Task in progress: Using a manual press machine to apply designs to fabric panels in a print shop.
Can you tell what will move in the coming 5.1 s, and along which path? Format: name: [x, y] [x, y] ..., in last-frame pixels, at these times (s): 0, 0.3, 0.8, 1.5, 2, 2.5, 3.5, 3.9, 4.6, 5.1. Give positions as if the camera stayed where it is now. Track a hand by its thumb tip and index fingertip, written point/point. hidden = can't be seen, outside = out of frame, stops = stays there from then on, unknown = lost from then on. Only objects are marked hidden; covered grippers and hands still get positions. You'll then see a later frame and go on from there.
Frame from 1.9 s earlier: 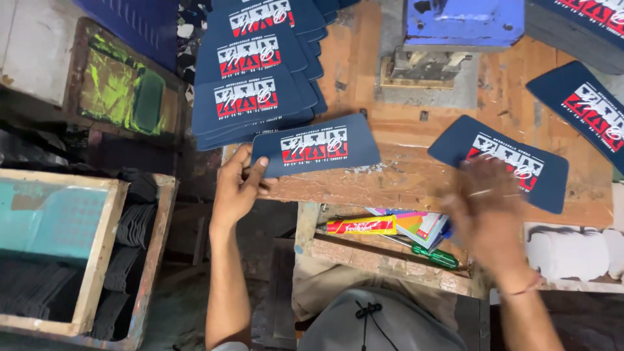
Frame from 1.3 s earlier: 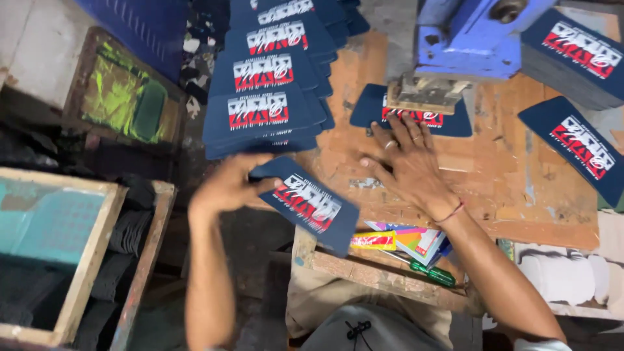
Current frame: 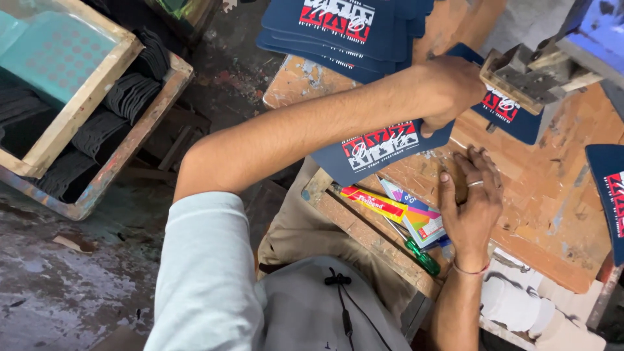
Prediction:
navy printed fabric panel: [380, 148] [383, 142] outside outside stops
navy printed fabric panel: [497, 99] [497, 99] [497, 99] [497, 99] [511, 107] [375, 140] outside outside stops
navy printed fabric panel: [610, 200] [610, 200] [610, 200] [543, 205] [540, 202] [516, 103] [508, 112] [508, 112] [514, 104] [378, 152]
navy printed fabric panel: outside outside outside outside outside outside outside [589, 194] [560, 203] [526, 120]
left hand: [422, 134]/[449, 109] [410, 109]/[426, 85] outside [426, 57]/outside [465, 84]/[440, 83] [346, 124]/[346, 109] outside [393, 151]/[394, 135] [462, 86]/[441, 90] [344, 137]/[336, 131]
right hand: [447, 175]/[459, 156] [453, 192]/[465, 174] [479, 217]/[496, 201] [520, 220]/[539, 207] [482, 215]/[511, 199] [442, 140]/[478, 108] outside [564, 227]/[587, 211] [487, 217]/[515, 199] [452, 152]/[486, 121]

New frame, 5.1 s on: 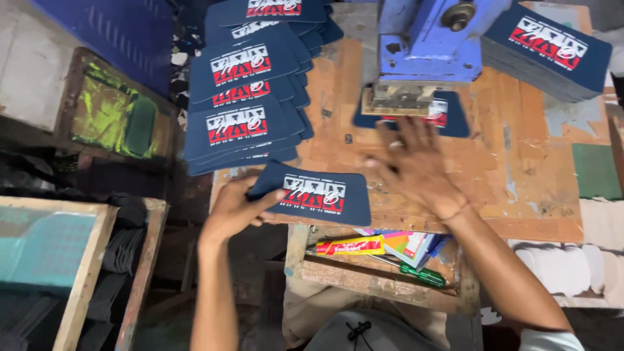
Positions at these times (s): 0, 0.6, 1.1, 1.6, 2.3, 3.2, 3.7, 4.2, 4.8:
navy printed fabric panel: [312, 194] [296, 188] [239, 84] stops
navy printed fabric panel: [411, 112] [383, 112] [383, 112] [383, 112] [387, 109] [317, 190] [245, 149] [235, 123] [235, 123]
navy printed fabric panel: [548, 44] [548, 44] [548, 44] [506, 95] [537, 120] [389, 107] [384, 112] stops
navy printed fabric panel: hidden hidden hidden hidden [518, 138] [530, 152] [530, 152] [510, 134] [463, 171]
left hand: [278, 197]/[273, 192] [262, 183]/[262, 174] [212, 105]/[180, 88] [308, 181]/[301, 163] [346, 110]/[332, 121] [289, 189]/[286, 188] [220, 154]/[218, 145] [278, 169]/[266, 151] [332, 128]/[314, 100]
right hand: [374, 162]/[389, 123] [381, 210]/[384, 172] [508, 104]/[533, 81] [518, 150]/[524, 144] [536, 177]/[539, 176] [338, 164]/[352, 127] [400, 219]/[403, 188] [519, 162]/[527, 158] [466, 184]/[475, 186]

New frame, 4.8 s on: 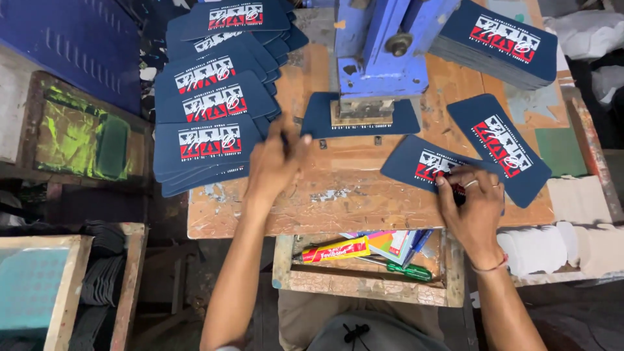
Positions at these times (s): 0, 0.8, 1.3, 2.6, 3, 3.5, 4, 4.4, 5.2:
navy printed fabric panel: [361, 115] [300, 205] [284, 203] [207, 138] stops
navy printed fabric panel: [436, 169] [359, 117] [356, 114] [356, 114] [333, 168] [292, 195] [263, 180] [222, 41] [222, 41]
navy printed fabric panel: [499, 148] [499, 148] [499, 148] [434, 173] [451, 166] [364, 108] [352, 117] stops
navy printed fabric panel: [503, 39] [503, 39] [503, 39] [503, 39] [503, 39] [503, 39] [503, 39] [503, 39] [443, 163]
left hand: [305, 139]/[284, 114] [266, 205]/[263, 203] [249, 207]/[247, 198] [309, 134]/[290, 113] [292, 178]/[283, 174] [263, 198]/[260, 195] [229, 183]/[227, 179] [155, 43]/[101, 14] [295, 143]/[270, 115]
right hand: [440, 182]/[448, 182] [332, 174]/[336, 136] [358, 219]/[356, 182] [418, 187]/[426, 177] [403, 209]/[423, 169] [320, 170]/[328, 129] [365, 223]/[364, 186] [443, 133]/[456, 108] [424, 186]/[435, 168]

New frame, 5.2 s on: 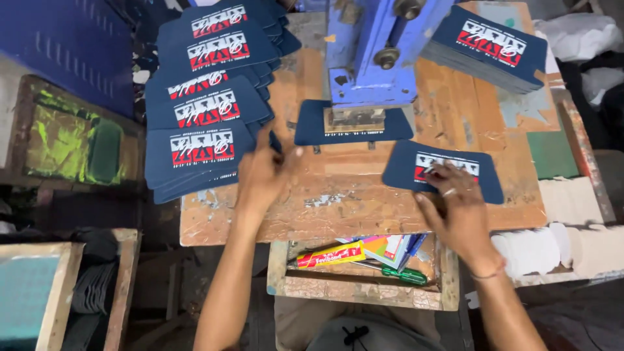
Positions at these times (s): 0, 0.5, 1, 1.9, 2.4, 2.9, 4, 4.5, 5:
navy printed fabric panel: [354, 123] [351, 153] [287, 204] [218, 76] [218, 76] [218, 76] [218, 76] [218, 76] hidden
navy printed fabric panel: [444, 172] [436, 177] [354, 120] [359, 119] [359, 119] [359, 119] [302, 202] [174, 127] [211, 83]
navy printed panel with white sticker: [490, 44] [490, 44] [490, 44] [490, 44] [497, 62] [491, 137] [511, 148] [558, 150] [443, 200]
navy printed fabric panel: hidden hidden hidden hidden [529, 54] hidden [473, 162] stops
left hand: [294, 148]/[269, 120] [309, 166]/[297, 170] [254, 208]/[253, 207] [198, 105]/[174, 89] [293, 187]/[285, 173] [293, 176]/[278, 156] [269, 216]/[260, 209] [153, 148]/[147, 141] [218, 145]/[199, 130]
right hand: [424, 194]/[435, 175] [395, 223]/[411, 183] [317, 177]/[325, 136] [456, 157]/[476, 119] [485, 96]/[506, 71] [502, 156]/[507, 158] [509, 166]/[502, 164] [572, 164]/[562, 158] [446, 186]/[437, 179]

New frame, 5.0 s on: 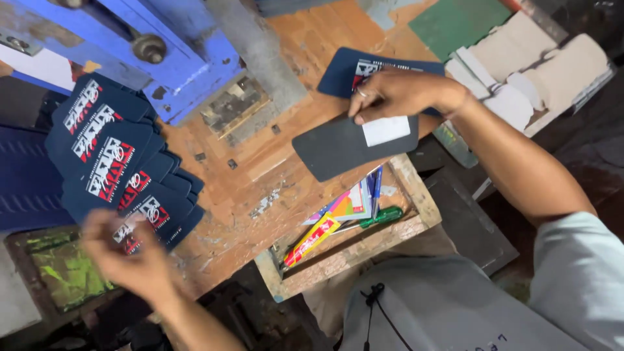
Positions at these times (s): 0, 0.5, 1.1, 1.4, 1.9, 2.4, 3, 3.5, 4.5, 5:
navy printed panel with white sticker: [355, 142] [352, 139] [355, 137] [354, 138] [328, 130] [243, 109] [237, 125] [229, 123] stops
navy printed fabric panel: [371, 74] [371, 74] [371, 74] [371, 74] [371, 74] [371, 74] [371, 74] [371, 74] [323, 116] [327, 128]
left hand: [137, 219]/[108, 219] [250, 212]/[235, 203] [247, 209]/[232, 202] [247, 209]/[232, 201] [243, 212]/[229, 203] [238, 214]/[221, 203] [239, 215]/[220, 203] [237, 216]/[222, 212] [202, 220]/[184, 217] [202, 138]/[205, 147]
right hand: [361, 123]/[353, 120] [358, 121]/[354, 116] [360, 120]/[355, 114] [362, 119]/[357, 114] [349, 161]/[348, 150] [250, 171]/[239, 128] [235, 195]/[221, 158] [288, 178]/[272, 146] [315, 138]/[320, 127] [320, 153]/[321, 137]

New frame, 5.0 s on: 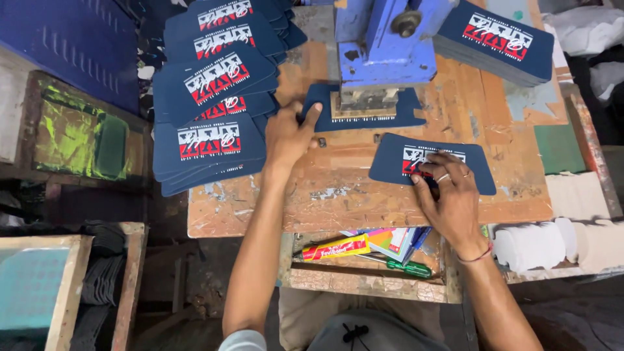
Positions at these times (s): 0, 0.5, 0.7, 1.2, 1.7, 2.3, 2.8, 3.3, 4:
navy printed panel with white sticker: [364, 108] [301, 206] [307, 203] [296, 212] [316, 220] [369, 266] [358, 260] stops
navy printed fabric panel: [432, 164] [435, 120] [359, 112] [359, 116] [359, 116] [359, 116] [359, 116] [339, 143] [311, 181]
navy printed fabric panel: [496, 37] [496, 37] [496, 37] hidden hidden [488, 39] [483, 137] [442, 151] [443, 151]
left hand: [321, 108]/[311, 115] [266, 215]/[259, 204] [281, 203]/[279, 195] [267, 229]/[281, 213] [273, 242]/[291, 230] [333, 309]/[355, 300] [310, 148]/[285, 123] unknown
right hand: [412, 181]/[421, 168] [383, 161]/[405, 123] [323, 166]/[328, 127] [384, 188]/[381, 162] [428, 185]/[430, 168] [498, 69]/[499, 57] [490, 164]/[503, 157] [457, 177]/[465, 177] [432, 171]/[437, 169]

